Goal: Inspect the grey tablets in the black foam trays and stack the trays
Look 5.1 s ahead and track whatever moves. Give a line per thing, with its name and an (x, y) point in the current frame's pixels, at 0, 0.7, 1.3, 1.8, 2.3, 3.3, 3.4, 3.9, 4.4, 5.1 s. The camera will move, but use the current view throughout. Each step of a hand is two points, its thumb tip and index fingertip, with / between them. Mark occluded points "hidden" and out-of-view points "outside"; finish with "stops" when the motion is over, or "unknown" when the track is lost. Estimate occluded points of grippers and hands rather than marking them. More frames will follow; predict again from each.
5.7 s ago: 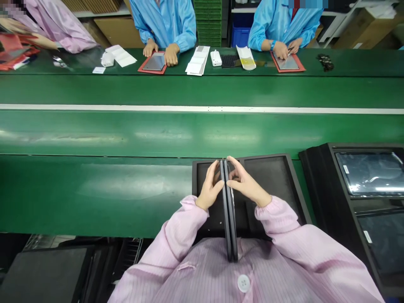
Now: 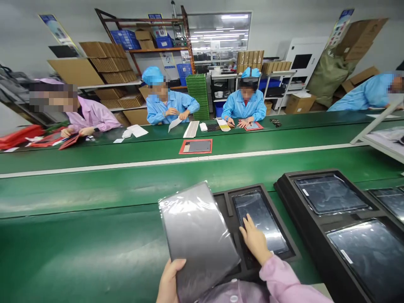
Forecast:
black foam tray: (234, 231) (234, 231) (234, 231) (229, 236) (301, 219) (336, 214) stops
grey tablet: (197, 240) (228, 228) (217, 233) (205, 243) (257, 188) (328, 192) stops
grey tablet: (260, 223) (262, 224) (262, 224) (256, 224) (353, 244) (358, 247) stops
black foam tray: hidden hidden hidden hidden (255, 248) (236, 229) (235, 226) stops
clear protective film: (196, 237) (155, 269) (217, 231) hidden hidden hidden hidden hidden hidden hidden
clear protective film: hidden hidden hidden hidden hidden hidden hidden (210, 230) (210, 230) (186, 217)
left hand: (186, 259)/(184, 256) (212, 261)/(212, 247) (209, 249)/(206, 228) (188, 263)/(186, 267) (235, 181)/(229, 176) (188, 270)/(194, 256) (192, 281)/(198, 262) (203, 274)/(204, 273) (201, 276)/(197, 278) (165, 237)/(164, 242)
right hand: (242, 224)/(238, 219) (204, 278)/(205, 301) (223, 219)/(220, 210) (275, 217)/(277, 216) (396, 275)/(394, 265) (228, 214)/(224, 212) (223, 219)/(219, 214) (228, 272)/(219, 252) (231, 251)/(227, 242) (235, 228)/(236, 226)

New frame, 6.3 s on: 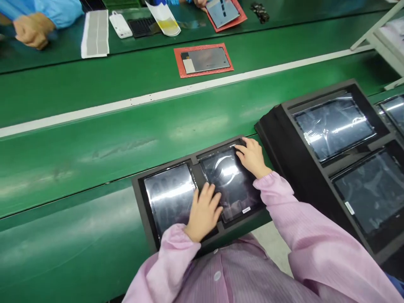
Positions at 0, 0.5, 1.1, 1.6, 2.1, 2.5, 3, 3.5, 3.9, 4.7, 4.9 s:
grey tablet: (170, 202) (170, 202) (170, 202) (170, 202) (170, 202) (181, 214) (165, 243) (174, 237) (195, 236) (171, 258) (170, 257)
grey tablet: (230, 183) (230, 183) (230, 183) (233, 182) (199, 203) (179, 206) (165, 229) (174, 223) (184, 240) (168, 259) (168, 258)
clear protective film: (230, 183) (235, 202) (226, 171) (233, 182) hidden hidden hidden hidden hidden hidden hidden
left hand: (217, 201)/(217, 193) (213, 196)/(210, 188) (206, 185)/(209, 173) (218, 181)/(209, 182) (175, 200)/(175, 193) (169, 204)/(161, 197) (130, 275)/(137, 240) (135, 271)/(145, 237) (154, 192)/(171, 192) (154, 201)/(155, 187) (155, 200)/(156, 187)
right hand: (239, 152)/(235, 148) (251, 221)/(254, 229) (237, 170)/(231, 159) (269, 178)/(264, 176) (212, 189)/(216, 191) (185, 188)/(192, 187) (184, 231)/(189, 200) (192, 211)/(193, 198) (185, 239)/(187, 205) (154, 203)/(156, 186) (156, 202)/(158, 186)

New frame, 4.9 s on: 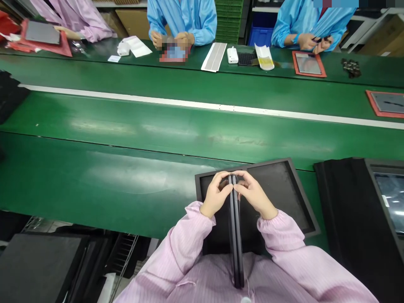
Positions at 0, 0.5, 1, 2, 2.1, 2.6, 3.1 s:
grey tablet: (239, 229) (238, 221) (238, 220) (291, 246) (294, 250) (310, 269) (322, 283)
grey tablet: (234, 229) (233, 214) (233, 210) (298, 284) (302, 291) outside outside
left hand: (231, 184)/(231, 175) (234, 194)/(232, 175) (234, 201)/(231, 174) (266, 218)/(263, 205) (267, 223)/(263, 207) (266, 235)/(255, 210) (272, 247)/(251, 214)
right hand: (233, 186)/(231, 175) (234, 196)/(231, 177) (235, 201)/(231, 176) (378, 265)/(337, 205) (390, 274)/(350, 215) unknown

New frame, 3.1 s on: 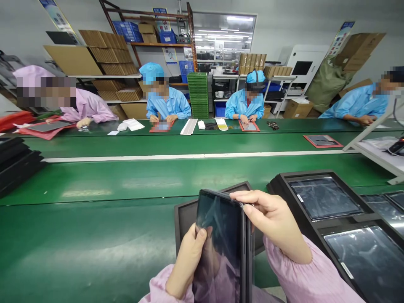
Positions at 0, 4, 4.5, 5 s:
grey tablet: (249, 252) hidden (227, 215) (227, 215)

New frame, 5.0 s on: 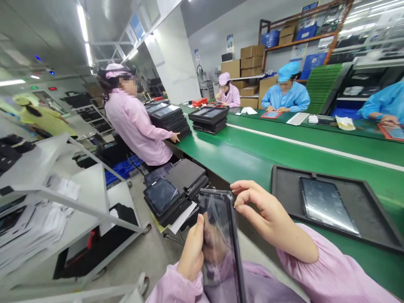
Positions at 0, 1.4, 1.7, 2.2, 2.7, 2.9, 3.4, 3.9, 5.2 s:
grey tablet: (327, 206) (327, 206) (327, 206) (327, 206) (320, 211) (319, 210) (331, 202) (337, 196) (329, 185)
grey tablet: (220, 248) (215, 201) (187, 187) hidden hidden hidden hidden hidden (250, 148)
left hand: (204, 213)/(213, 215) (221, 203)/(232, 207) (194, 198)/(200, 207) unknown
right hand: (240, 203)/(238, 211) (240, 183)/(235, 182) (220, 211)/(217, 200) (220, 178)/(222, 173) (335, 207)/(345, 210) (333, 207)/(337, 208) (361, 161)/(355, 152) (371, 153)/(361, 146) (342, 171)/(336, 152)

